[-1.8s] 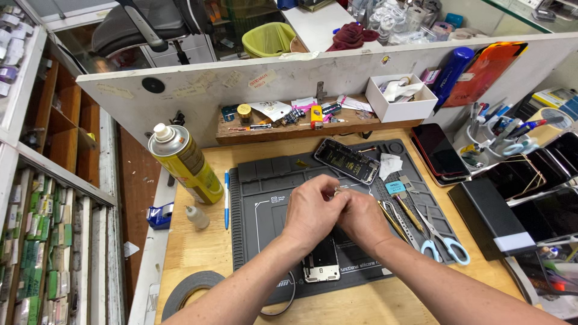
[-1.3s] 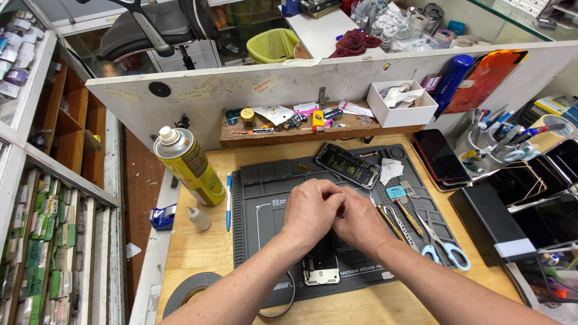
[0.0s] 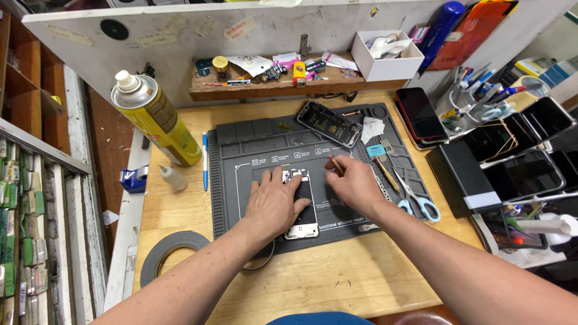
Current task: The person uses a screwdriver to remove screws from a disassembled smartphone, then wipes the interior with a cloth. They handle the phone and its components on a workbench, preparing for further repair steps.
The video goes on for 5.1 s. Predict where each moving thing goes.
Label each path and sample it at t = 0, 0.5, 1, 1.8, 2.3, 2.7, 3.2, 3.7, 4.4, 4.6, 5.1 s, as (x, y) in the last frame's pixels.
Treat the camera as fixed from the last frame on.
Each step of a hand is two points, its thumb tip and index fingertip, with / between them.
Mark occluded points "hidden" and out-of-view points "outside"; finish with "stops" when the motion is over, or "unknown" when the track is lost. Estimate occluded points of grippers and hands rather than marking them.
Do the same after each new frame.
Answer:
phone screen assembly: (300, 203) (295, 205) (301, 204) (298, 199) (279, 192) (276, 170) (284, 172) (216, 183) (186, 177) (186, 179) (172, 144)
copper-colored screwdriver: (336, 165) (312, 169) (324, 178) (337, 166) (356, 193) stops
small white cloth: (372, 129) (372, 129) (372, 129) (372, 129) (372, 129) (369, 126) (286, 127) (152, 78) (140, 88) (138, 89) (250, 109)
left hand: (307, 204)/(298, 178) (290, 198)/(271, 172) (270, 191)/(276, 195) (295, 205)/(284, 179) (294, 199)/(283, 171) (284, 178)/(282, 160) (260, 163)/(258, 157) (242, 170)/(253, 169) (233, 164)/(234, 153) (234, 165)/(234, 155) (177, 117)/(254, 115)
right hand: (330, 176)/(331, 171) (305, 176)/(307, 167) (316, 183)/(319, 185) (336, 170)/(336, 170) (357, 167)/(364, 162) (370, 125)/(374, 116) (296, 119)/(294, 122) (150, 79)/(136, 67) (141, 87)/(135, 84) (141, 88)/(134, 84) (255, 107)/(248, 106)

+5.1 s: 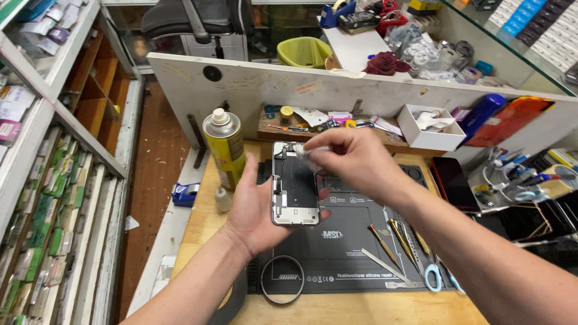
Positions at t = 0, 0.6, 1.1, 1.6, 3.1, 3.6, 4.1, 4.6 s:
phone screen assembly: (294, 183) (332, 191) (330, 180) (334, 178) (342, 206) (338, 208) (334, 210) (334, 213)
small white cloth: (308, 154) (330, 175) (328, 208) (329, 203) (338, 154) (336, 158) (334, 160) (330, 168)
left hand: (247, 151)/(312, 161) (287, 152)/(351, 171) (289, 147)/(345, 165) (293, 145)/(349, 165) (321, 170)/(364, 187) (320, 171)/(359, 191) (315, 175)/(354, 194) (316, 178)/(353, 200)
right hand: (314, 154)/(307, 152) (339, 190)/(333, 180) (339, 218)/(332, 209) (337, 218)/(331, 203) (349, 157)/(347, 155) (344, 166)/(340, 163) (344, 162)/(339, 159) (339, 175)/(336, 173)

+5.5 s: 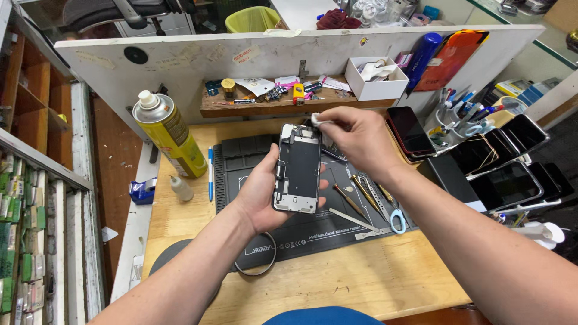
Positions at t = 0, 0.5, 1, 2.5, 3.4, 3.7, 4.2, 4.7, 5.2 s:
phone screen assembly: (298, 169) (307, 169) (319, 162) (276, 147) (291, 151) (293, 151) (291, 150) (289, 155) (279, 164)
small white cloth: (317, 119) (336, 125) (330, 124) (292, 152) (284, 183) (283, 181) (285, 166) (279, 173) (284, 191)
left hand: (275, 143)/(314, 151) (281, 143)/(323, 152) (285, 139)/(328, 144) (256, 127)/(286, 133) (266, 131)/(296, 137) (266, 133)/(297, 139) (265, 132)/(297, 137) (264, 137)/(296, 141) (256, 141)/(290, 147)
right hand: (323, 128)/(319, 121) (335, 122)/(335, 119) (339, 125)/(335, 121) (297, 159)/(298, 155) (293, 190)/(292, 184) (294, 189)/(292, 184) (296, 176)/(292, 170) (290, 181)/(285, 175) (294, 195)/(292, 190)

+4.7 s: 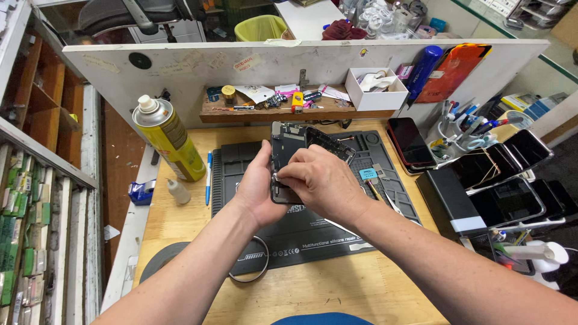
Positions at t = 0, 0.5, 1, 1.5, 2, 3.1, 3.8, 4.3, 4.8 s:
phone screen assembly: (287, 160) (278, 168) (293, 213) (301, 209) (288, 193) (295, 219) (301, 222) stops
small white cloth: (276, 177) (281, 195) (354, 179) (355, 189) hidden hidden hidden hidden hidden
thin dark red tape roll: (247, 259) (247, 259) (247, 259) (247, 259) (247, 259) (238, 140) stops
open phone body with battery: (328, 144) (328, 144) (328, 144) (328, 144) (328, 144) (328, 144) (328, 144) (321, 143) (299, 161)
left hand: (265, 141)/(296, 146) (257, 145)/(290, 152) (280, 191)/(294, 200) (289, 189)/(297, 196) (268, 184)/(276, 188) (226, 150)/(227, 150) (265, 172)/(259, 175) (280, 174)/(282, 175) (285, 158)/(301, 162)
right hand: (286, 186)/(282, 180) (290, 200)/(289, 194) (358, 169)/(356, 171) (363, 183)/(355, 179) (305, 191)/(301, 200) (309, 210)/(308, 216) (304, 199)/(309, 195) (329, 170)/(351, 154) (307, 187)/(328, 182)

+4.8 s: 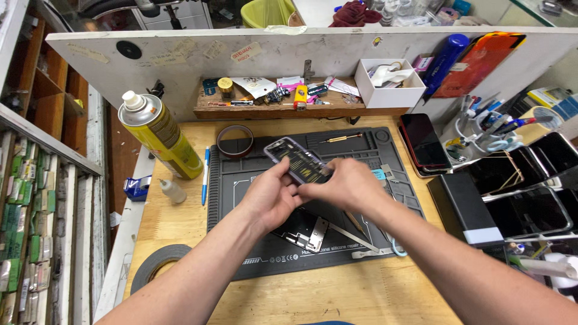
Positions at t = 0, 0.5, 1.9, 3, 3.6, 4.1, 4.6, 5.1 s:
small white cloth: hidden (285, 125) (142, 95) (337, 150) (313, 152) (310, 156) (312, 152) (323, 159)
open phone body with battery: (299, 163) (253, 187) (207, 192) (297, 196) (291, 194) (288, 194) (286, 192) (283, 184)
left hand: (285, 159)/(302, 163) (232, 162)/(260, 163) (193, 162)/(229, 167) (274, 160)/(317, 170) (271, 152)/(312, 171) (268, 152)/(309, 172) (268, 151)/(308, 172) (266, 151)/(305, 160)
right hand: (306, 193)/(330, 186) (279, 123)/(280, 116) (145, 96)/(132, 88) (332, 153)/(330, 148) (324, 163)/(314, 153) (323, 163)/(311, 154) (319, 159)/(310, 153) (324, 160)/(317, 153)

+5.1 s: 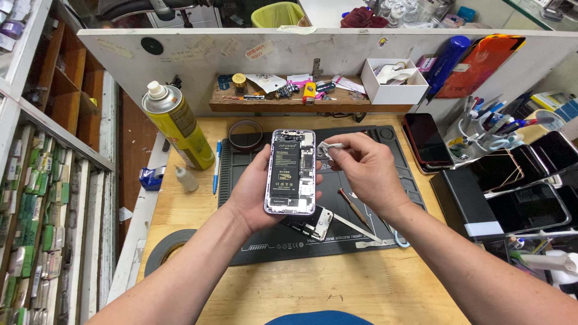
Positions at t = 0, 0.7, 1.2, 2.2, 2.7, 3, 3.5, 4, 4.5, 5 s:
small white cloth: (329, 149) (316, 160) (300, 183) (305, 191) (290, 195) (295, 186) (300, 190) (294, 171) (290, 148) (292, 171)
left hand: (275, 142)/(312, 150) (267, 139)/(301, 153) (260, 141)/(295, 148) (260, 142)/(297, 149) (262, 139)/(298, 145) (265, 139)/(300, 146) (263, 140)/(299, 146) (274, 148)/(307, 156) stops
right hand: (330, 150)/(323, 143) (319, 162)/(311, 157) (306, 190)/(301, 184) (310, 198)/(305, 192) (302, 202)/(295, 195) (304, 196)/(298, 189) (308, 195)/(302, 190) (302, 182)/(293, 172) (295, 157)/(289, 150) (299, 181)/(292, 174)

